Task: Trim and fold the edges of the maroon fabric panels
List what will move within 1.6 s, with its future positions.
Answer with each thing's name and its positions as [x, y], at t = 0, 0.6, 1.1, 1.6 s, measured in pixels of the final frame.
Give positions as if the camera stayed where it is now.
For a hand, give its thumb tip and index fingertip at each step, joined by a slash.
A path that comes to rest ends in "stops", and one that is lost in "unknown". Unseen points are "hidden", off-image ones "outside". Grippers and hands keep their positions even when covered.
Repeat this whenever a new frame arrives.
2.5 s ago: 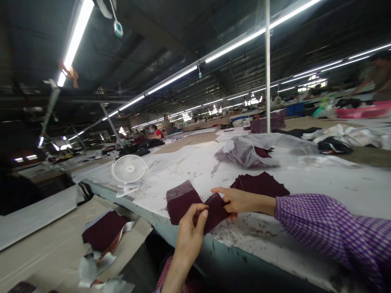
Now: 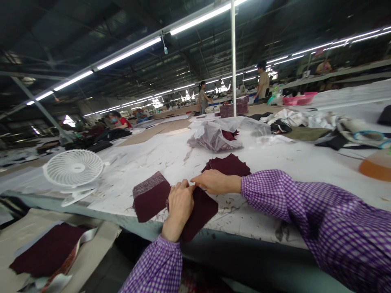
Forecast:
maroon fabric panel: [199, 212] [190, 214] [186, 218] [185, 220]
left hand: [191, 189]/[196, 188] [174, 200]/[181, 198] [170, 203]/[174, 203] [161, 202]/[167, 201]
right hand: [201, 185]/[195, 185] [202, 188]/[195, 190] [194, 192]/[178, 199] [192, 192]/[173, 204]

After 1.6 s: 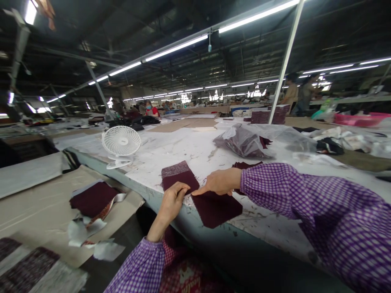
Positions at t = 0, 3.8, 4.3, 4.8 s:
maroon fabric panel: [216, 208] [254, 174] stops
maroon fabric panel: [178, 177] [189, 186] [197, 192] [173, 190]
left hand: [185, 188]/[190, 189] [191, 198]/[194, 204] [202, 208]/[204, 210] [172, 196]/[176, 201]

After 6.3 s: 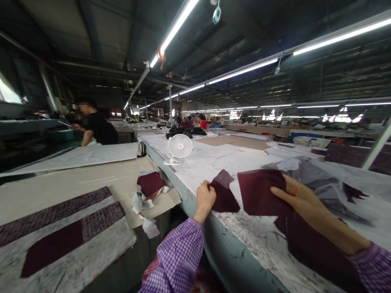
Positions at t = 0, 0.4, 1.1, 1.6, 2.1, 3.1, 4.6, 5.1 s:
maroon fabric panel: [261, 193] [249, 216] [249, 237] [249, 240] [250, 241] [248, 239] hidden [318, 221]
left hand: [211, 188]/[215, 186] [209, 187]/[203, 178] [244, 208]/[249, 209] [246, 211]/[253, 215] [244, 212]/[251, 217] [226, 212]/[227, 217] [226, 204]/[225, 206] [216, 197]/[220, 199]
right hand: [270, 186]/[264, 173] [254, 207]/[244, 197] [262, 219]/[254, 202] [266, 217]/[258, 217] [261, 218]/[252, 215] [253, 220]/[233, 216] unknown

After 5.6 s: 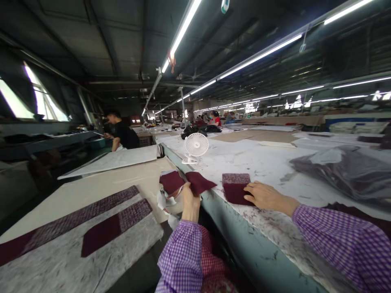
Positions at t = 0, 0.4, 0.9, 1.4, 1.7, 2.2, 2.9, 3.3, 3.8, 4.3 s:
maroon fabric panel: [199, 182] [241, 193] [293, 237] [300, 246] [303, 249] [306, 250] [295, 246] [296, 245] [294, 242] [297, 246]
left hand: [189, 179]/[189, 180] [232, 194]/[233, 196] [271, 205]/[273, 204] [278, 212]/[286, 212] [280, 213]/[286, 218] [282, 213]/[287, 219] [260, 213]/[262, 218] [252, 212]/[252, 218] [252, 211]/[251, 212] [245, 201]/[246, 198]
right hand: [245, 195]/[244, 193] [254, 184]/[249, 188] [301, 233]/[279, 197] [306, 218]/[293, 208] [309, 222]/[301, 226] [300, 217]/[290, 218] [294, 222]/[275, 217] [285, 221]/[258, 215] [301, 223]/[295, 219] [288, 221]/[283, 216]

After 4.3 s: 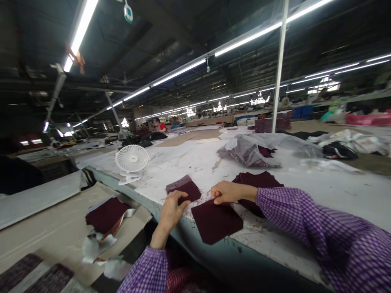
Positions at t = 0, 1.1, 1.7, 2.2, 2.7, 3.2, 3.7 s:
maroon fabric panel: [216, 221] [254, 188] [255, 183] stops
maroon fabric panel: [185, 189] [184, 191] [160, 196] [139, 202] [176, 191] [209, 218] [219, 220]
left hand: [188, 200]/[188, 197] [178, 193]/[180, 196] unknown
right hand: [217, 201]/[214, 199] [261, 176]/[250, 170] [187, 192]/[190, 191] [187, 194]/[185, 189] [193, 196]/[191, 220] [216, 208]/[207, 188] [226, 192]/[222, 195]

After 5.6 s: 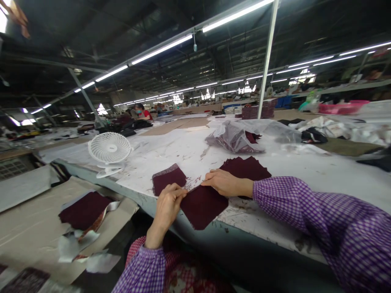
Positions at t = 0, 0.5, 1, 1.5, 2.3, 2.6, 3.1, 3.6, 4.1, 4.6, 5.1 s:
maroon fabric panel: [203, 207] [205, 208] [204, 207] [204, 207] [204, 207] [203, 208] [204, 205] [242, 170] [249, 167] stops
maroon fabric panel: [168, 178] [168, 178] [168, 178] [168, 178] [168, 178] [168, 178] [168, 178] [168, 178] [170, 177] [151, 179] hidden
left hand: [185, 192]/[190, 194] [186, 192]/[189, 195] [177, 195]/[180, 200] [176, 196]/[179, 201] [175, 198]/[179, 202] [171, 198]/[176, 196] [178, 203]/[183, 197] [176, 186]/[177, 181] [164, 180]/[167, 180] [139, 181]/[141, 181] unknown
right hand: [215, 184]/[204, 188] [206, 188]/[193, 192] [205, 188]/[189, 193] [205, 187]/[186, 193] [200, 188]/[182, 197] [198, 193]/[180, 194] [194, 190]/[196, 189] [244, 158]/[244, 159] [207, 165]/[201, 167] [172, 182]/[174, 178] [172, 181]/[171, 176]

